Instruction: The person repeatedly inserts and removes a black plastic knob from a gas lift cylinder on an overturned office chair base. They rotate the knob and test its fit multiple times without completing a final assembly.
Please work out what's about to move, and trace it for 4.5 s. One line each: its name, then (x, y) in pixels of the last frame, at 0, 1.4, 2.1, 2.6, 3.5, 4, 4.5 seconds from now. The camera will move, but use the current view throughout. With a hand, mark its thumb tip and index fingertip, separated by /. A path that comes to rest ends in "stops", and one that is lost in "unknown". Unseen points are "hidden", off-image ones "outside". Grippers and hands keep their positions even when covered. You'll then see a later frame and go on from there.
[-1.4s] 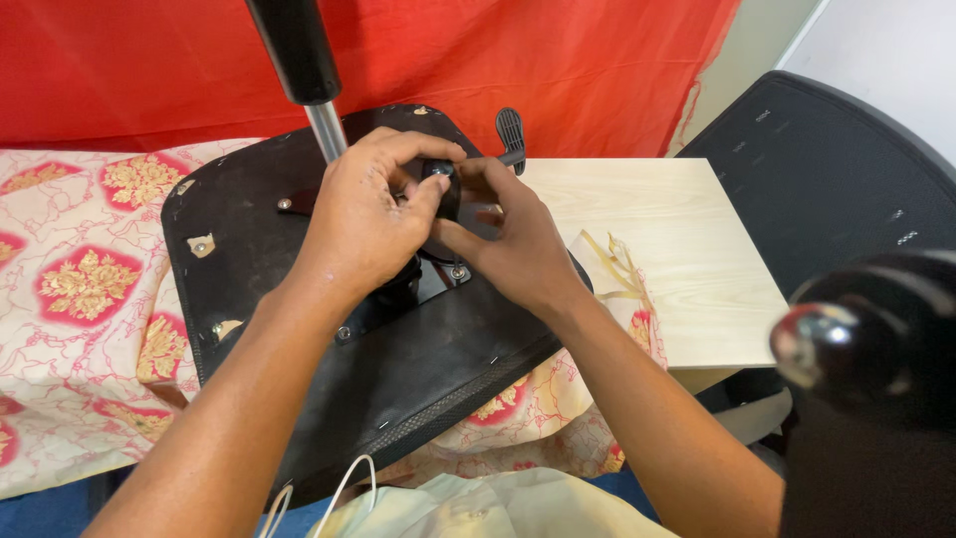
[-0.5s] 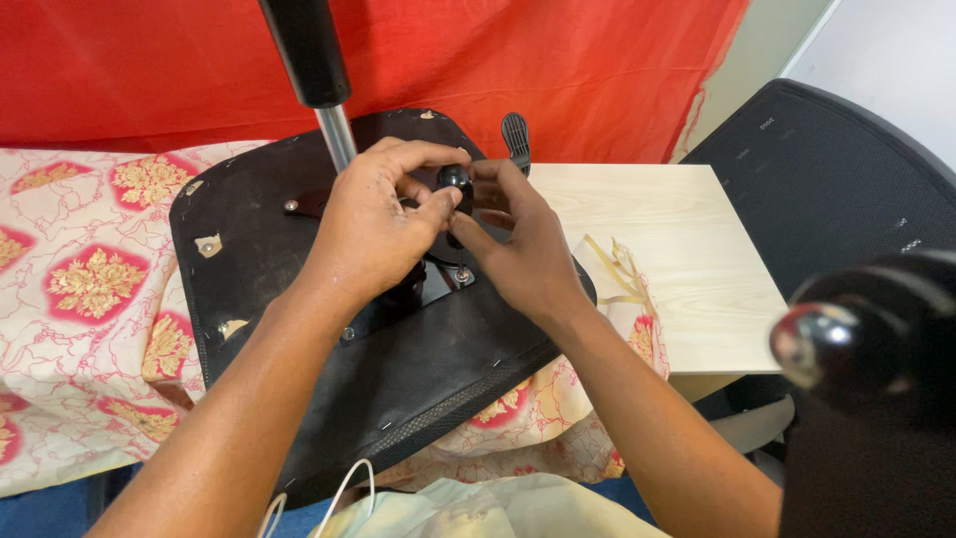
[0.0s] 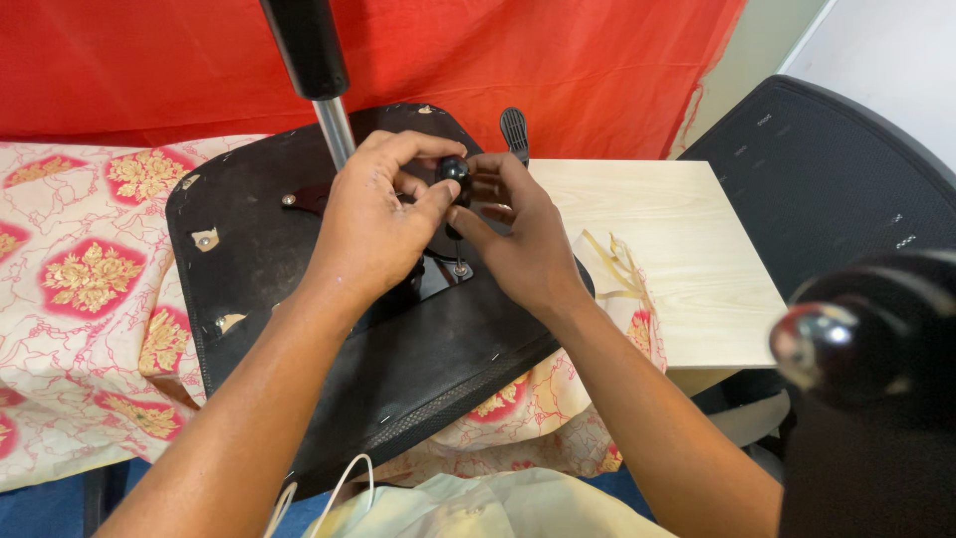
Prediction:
black-handled screwdriver: (456, 202) (482, 192) stops
left hand: (457, 187)/(459, 153) (468, 237)/(472, 206) (473, 236)/(475, 212) (474, 232)/(482, 210) (460, 268)/(452, 221) (455, 274)/(452, 229) (446, 276)/(451, 229)
right hand: (446, 214)/(460, 169) (468, 185)/(478, 155) (470, 190)/(479, 157) (471, 183)/(481, 154) (475, 184)/(491, 165) (475, 180)/(491, 157) (476, 190)/(488, 150)

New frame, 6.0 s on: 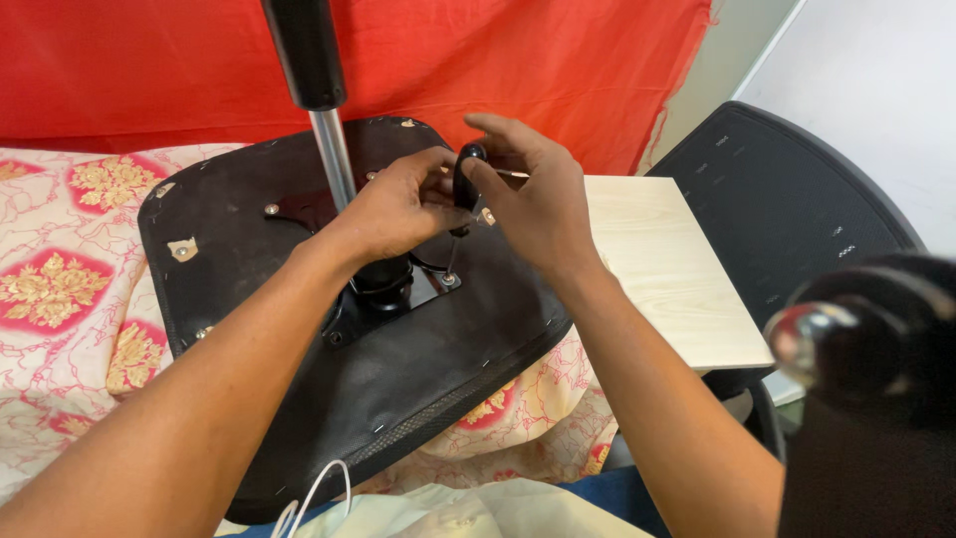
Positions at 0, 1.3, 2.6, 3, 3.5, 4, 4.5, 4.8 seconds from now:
left hand: (467, 216)/(473, 185) (464, 218)/(469, 178) (456, 199)/(463, 155) (451, 202)/(467, 161) (458, 204)/(462, 177) (457, 208)/(469, 182) (465, 224)/(454, 197) (459, 221)/(465, 192)
right hand: (469, 165)/(470, 120) (447, 178)/(461, 130) (441, 155)/(457, 118) (450, 160)/(460, 123) (453, 157)/(450, 128) (454, 167)/(458, 145) (459, 167)/(462, 138) (435, 168)/(445, 137)

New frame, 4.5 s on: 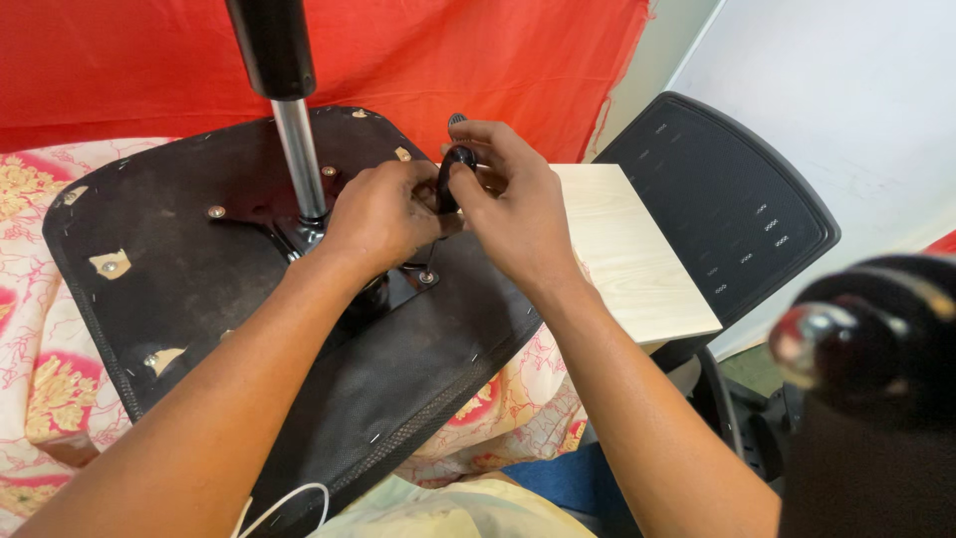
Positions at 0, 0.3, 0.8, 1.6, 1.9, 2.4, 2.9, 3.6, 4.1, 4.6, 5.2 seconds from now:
left hand: (456, 226)/(439, 198) (452, 223)/(454, 192) (448, 223)/(439, 187) (446, 216)/(434, 176) (449, 204)/(451, 167) (450, 210)/(444, 180) (454, 220)/(434, 190) (454, 213)/(452, 185) (452, 208)/(449, 163) (456, 221)/(440, 187) (461, 213)/(460, 181)
right hand: (456, 167)/(455, 136) (434, 169)/(442, 136) (436, 172)/(437, 147) (437, 172)/(446, 134) (458, 163)/(452, 126) (455, 167)/(461, 132) (451, 175)/(459, 145) (462, 163)/(453, 132) (435, 172)/(443, 146) (449, 165)/(454, 139) (462, 161)/(457, 124)

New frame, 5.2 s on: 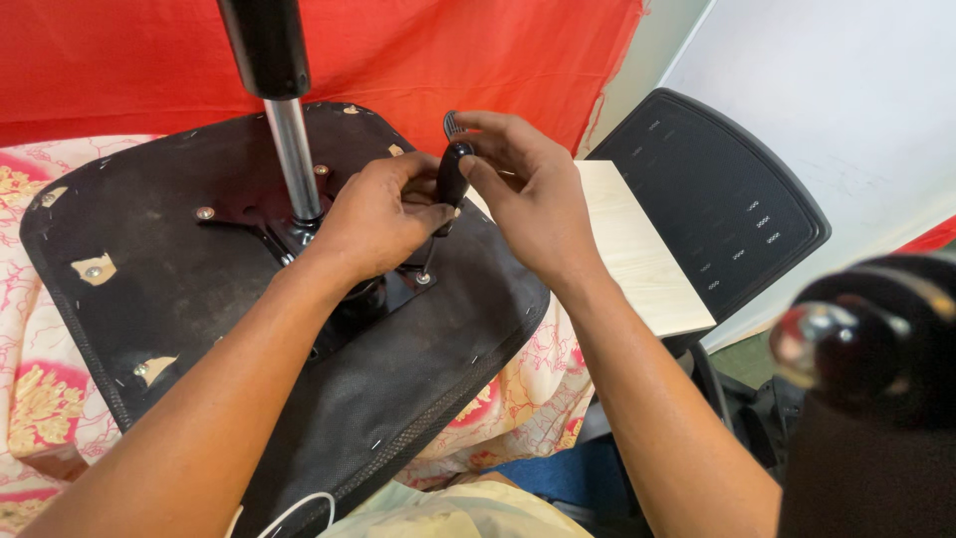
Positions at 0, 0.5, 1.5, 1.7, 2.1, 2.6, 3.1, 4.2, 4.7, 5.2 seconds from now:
left hand: (458, 213)/(456, 180) (459, 211)/(448, 182) (450, 213)/(428, 183) (446, 200)/(445, 163) (459, 212)/(449, 167) (445, 213)/(445, 166) (454, 216)/(435, 181) (432, 208)/(441, 179) (449, 213)/(453, 200) (465, 215)/(447, 188)
right hand: (461, 160)/(455, 122) (452, 159)/(440, 137) (441, 164)/(443, 127) (450, 158)/(441, 116) (444, 165)/(450, 118) (448, 160)/(454, 117) (444, 162)/(444, 130) (463, 159)/(453, 122) (462, 150)/(461, 123) (446, 161)/(440, 134)

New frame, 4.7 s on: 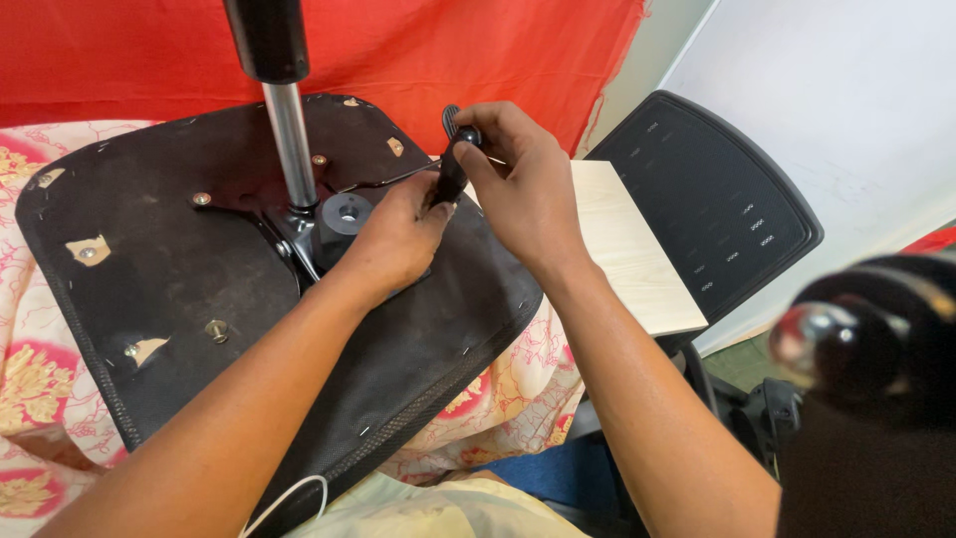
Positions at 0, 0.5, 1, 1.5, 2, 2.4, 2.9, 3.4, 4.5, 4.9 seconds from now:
black-handled screwdriver: (450, 181) (455, 191) (448, 191) (448, 188) (460, 194) (430, 192) (424, 195) (434, 193) (439, 200) (449, 192)
left hand: (447, 210)/(450, 197) (462, 211)/(445, 185) (461, 209)/(451, 193) (460, 212)/(440, 199) (468, 217)/(447, 197) (449, 217)/(403, 213) (436, 227)/(401, 235) (443, 230)/(414, 224) (448, 229)/(422, 222) (448, 221)/(448, 197)
right hand: (459, 147)/(459, 120) (443, 158)/(438, 130) (438, 157)/(444, 111) (446, 159)/(461, 115) (442, 169)/(448, 150) (432, 166)/(428, 128) (432, 166)/(418, 123) (455, 153)/(442, 112) (429, 177)/(428, 153) (456, 156)/(437, 128)

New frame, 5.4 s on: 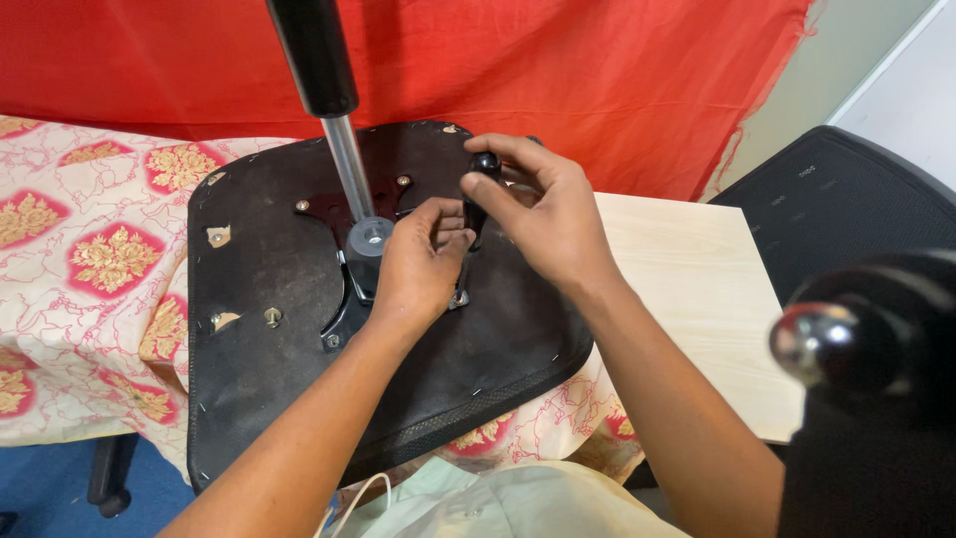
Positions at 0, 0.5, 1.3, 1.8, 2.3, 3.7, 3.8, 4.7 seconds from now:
left hand: (470, 233)/(472, 214) (485, 237)/(479, 220) (486, 236)/(467, 213) (477, 238)/(459, 211) (483, 234)/(466, 209) (480, 233)/(479, 205) (481, 233)/(462, 207) (464, 227)/(464, 191)

